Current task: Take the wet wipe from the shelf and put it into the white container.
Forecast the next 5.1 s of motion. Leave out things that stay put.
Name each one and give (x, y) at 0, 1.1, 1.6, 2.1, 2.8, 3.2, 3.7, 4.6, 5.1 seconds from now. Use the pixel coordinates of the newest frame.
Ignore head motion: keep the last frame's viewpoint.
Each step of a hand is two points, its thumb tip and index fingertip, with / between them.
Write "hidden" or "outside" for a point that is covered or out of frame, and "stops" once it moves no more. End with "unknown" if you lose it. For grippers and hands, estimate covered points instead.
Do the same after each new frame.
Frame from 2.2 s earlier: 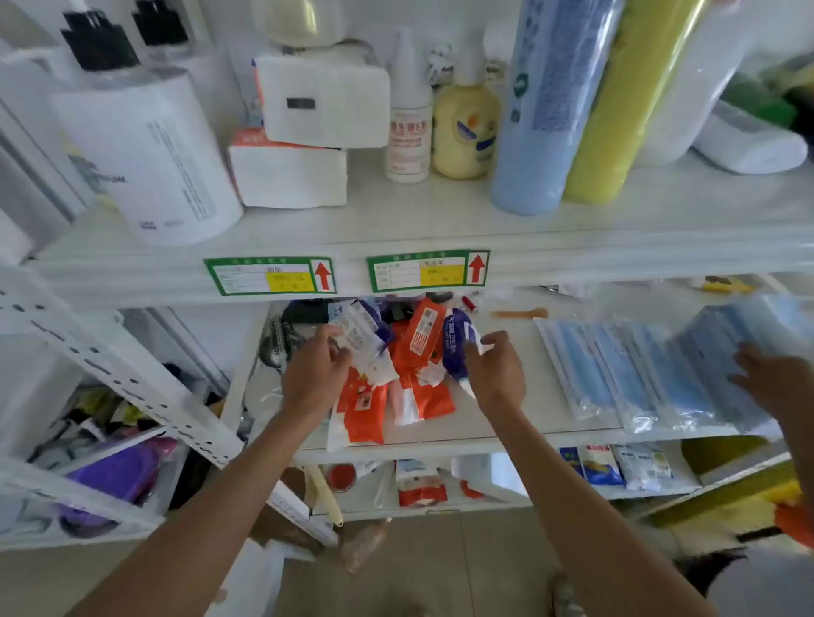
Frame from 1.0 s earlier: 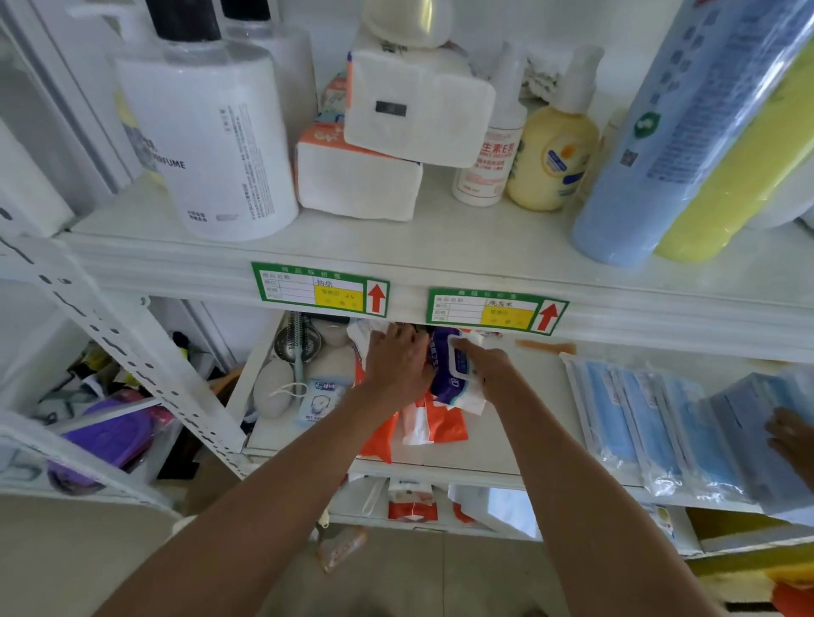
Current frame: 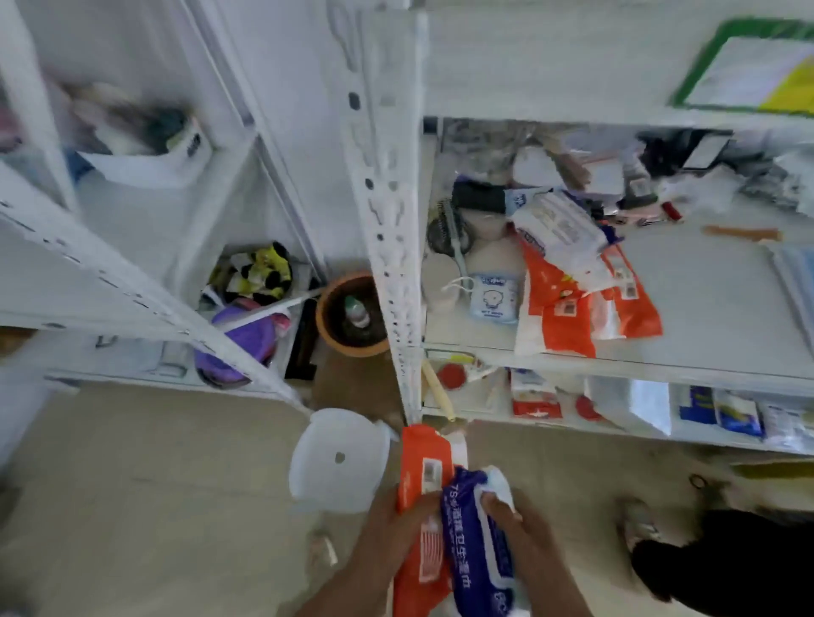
dark blue wet wipe pack: (481, 541) (349, 451) (348, 455) (348, 455) (348, 455) (348, 455) (348, 455) hidden hidden
orange wet wipe pack: (426, 509) (316, 448) (311, 454) (311, 454) (311, 454) (311, 454) (311, 454) hidden hidden
white and navy wet wipe pack: (557, 229) (557, 229) (557, 229) (557, 229) (569, 222) (668, 252) (410, 474) (340, 440) (339, 449)
orange and white wet wipe pack: (575, 272) (575, 272) (575, 272) (575, 272) (561, 271) (595, 294) (362, 494) (313, 453) (309, 452)
left hand: (451, 498)/(444, 487) (318, 444)/(310, 442) unknown
right hand: (475, 500)/(475, 491) (354, 442)/(374, 431) unknown

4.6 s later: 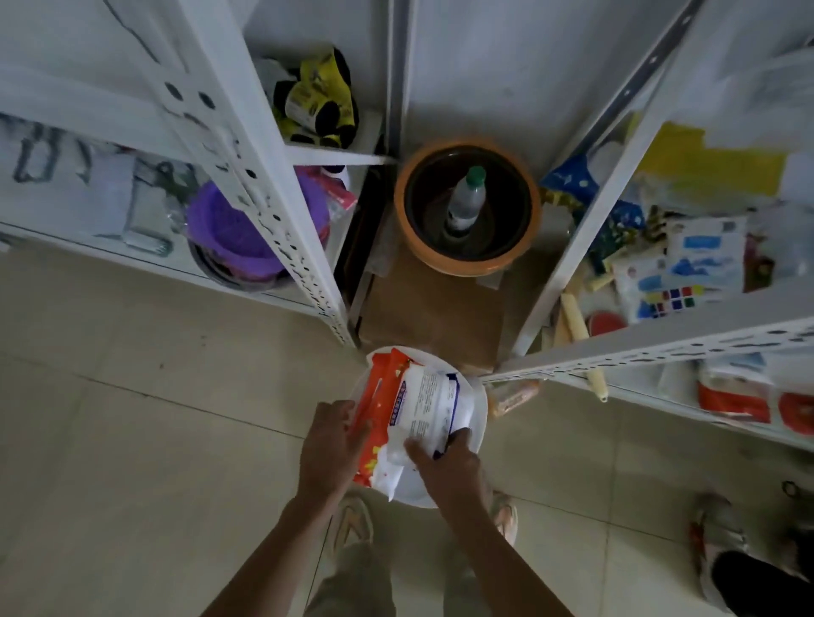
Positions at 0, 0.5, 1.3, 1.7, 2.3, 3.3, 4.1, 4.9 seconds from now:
white and navy wet wipe pack: (440, 410) (489, 367) stops
orange wet wipe pack: outside outside outside outside hidden (387, 482) (405, 414) (409, 418)
orange wet wipe pack: outside outside outside outside hidden (475, 483) (459, 416) (457, 421)

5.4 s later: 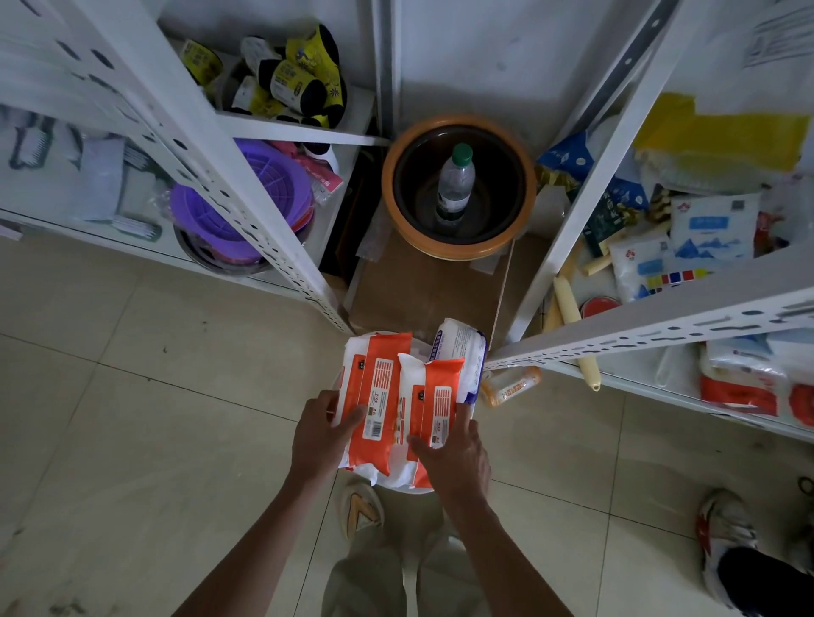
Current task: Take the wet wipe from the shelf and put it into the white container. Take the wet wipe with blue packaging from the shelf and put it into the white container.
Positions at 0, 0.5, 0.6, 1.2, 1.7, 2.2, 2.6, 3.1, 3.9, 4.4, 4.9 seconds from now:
white and navy wet wipe pack: (460, 354) (460, 354) (460, 354) (476, 344) (480, 327) (415, 425) (425, 427) (425, 412) stops
orange wet wipe pack: (374, 401) (373, 401) (373, 368) stops
orange wet wipe pack: (430, 413) (431, 414) (431, 414) (435, 411) (432, 419) (453, 384) stops
left hand: (368, 404)/(353, 396) (374, 399)/(346, 388) (368, 369)/(335, 348) (477, 346)/(451, 324) (479, 331)/(463, 307) (414, 394)/(393, 383) (416, 390)/(387, 381) (408, 430)/(390, 424) outside outside outside
right hand: (406, 421)/(456, 395) (406, 422)/(453, 395) (408, 420)/(455, 394) (409, 421)/(455, 395) (406, 421)/(451, 397) (428, 440)/(449, 410) (452, 429)/(463, 411) (488, 455)/(503, 430) unknown

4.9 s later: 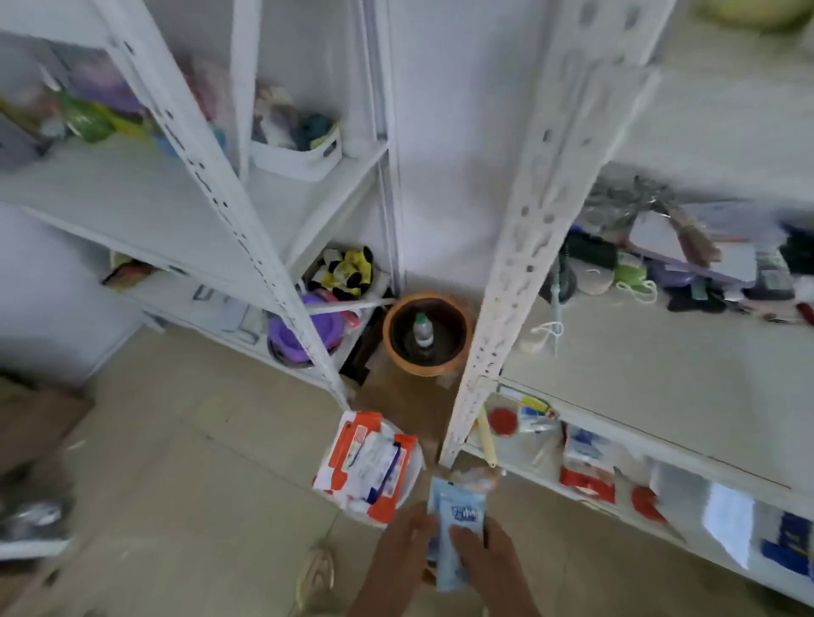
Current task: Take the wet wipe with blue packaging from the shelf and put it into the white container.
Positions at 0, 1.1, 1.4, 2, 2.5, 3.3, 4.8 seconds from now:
small light blue wipe pack: (460, 532) (337, 438) (339, 441) (346, 445) stops
left hand: (434, 511)/(441, 512) (304, 490)/(306, 495) (329, 448)/(328, 445) (334, 448)/(327, 452) (355, 449)/(334, 441) stops
right hand: (444, 528)/(449, 519) (340, 442)/(360, 447) (342, 447)/(363, 447) (371, 467)/(374, 472) (374, 457)/(391, 458) (376, 463)/(394, 466) (375, 468)/(401, 468)

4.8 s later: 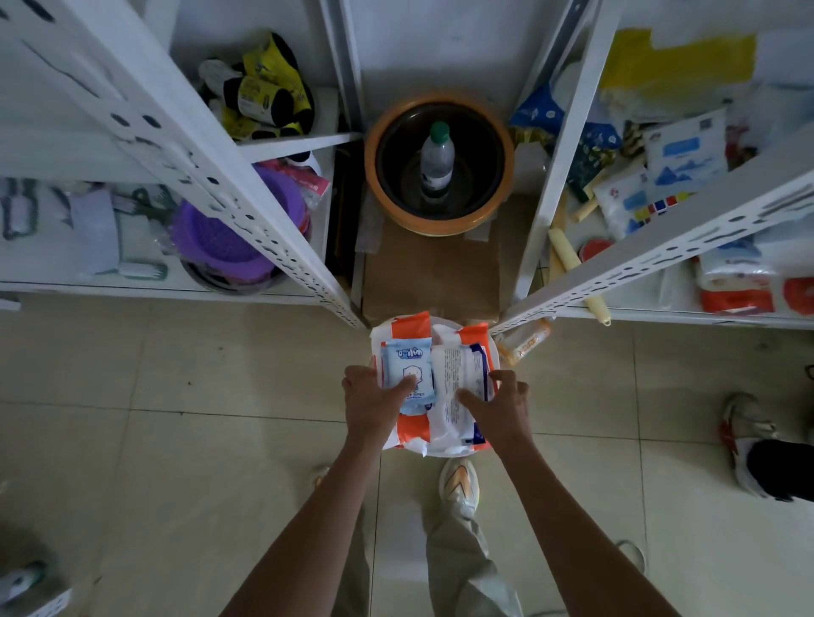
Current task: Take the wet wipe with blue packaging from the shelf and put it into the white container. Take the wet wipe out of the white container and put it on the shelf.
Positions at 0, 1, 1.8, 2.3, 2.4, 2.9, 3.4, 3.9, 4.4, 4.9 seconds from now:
white and navy wet wipe pack: (460, 388) (461, 394) (458, 397) (457, 389) (372, 363) outside outside outside stops
orange wet wipe pack: (404, 329) (404, 329) (404, 329) (404, 329) (404, 329) (404, 329) (404, 329) (404, 329) (404, 329) (407, 374)
orange wet wipe pack: (473, 337) (473, 337) (473, 337) (473, 337) (473, 337) (473, 337) (473, 337) (473, 337) (473, 337) (470, 380)
small light blue wipe pack: (408, 373) (410, 376) (415, 370) (162, 299) (78, 275) outside outside hidden hidden hidden
left hand: (419, 375)/(381, 379) (428, 383)/(418, 367) (434, 385)/(402, 376) unknown
right hand: (456, 392)/(488, 376) (451, 386)/(471, 367) (456, 392)/(469, 386) (419, 415)/(441, 403) unknown

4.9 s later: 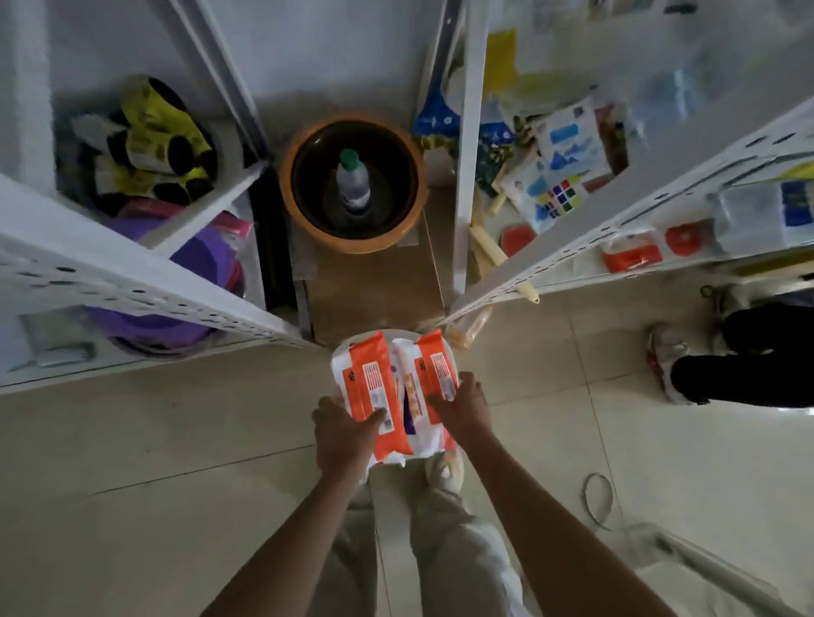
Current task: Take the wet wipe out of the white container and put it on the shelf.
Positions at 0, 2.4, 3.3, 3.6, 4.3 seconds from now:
orange wet wipe pack: (430, 385) hidden outside outside outside

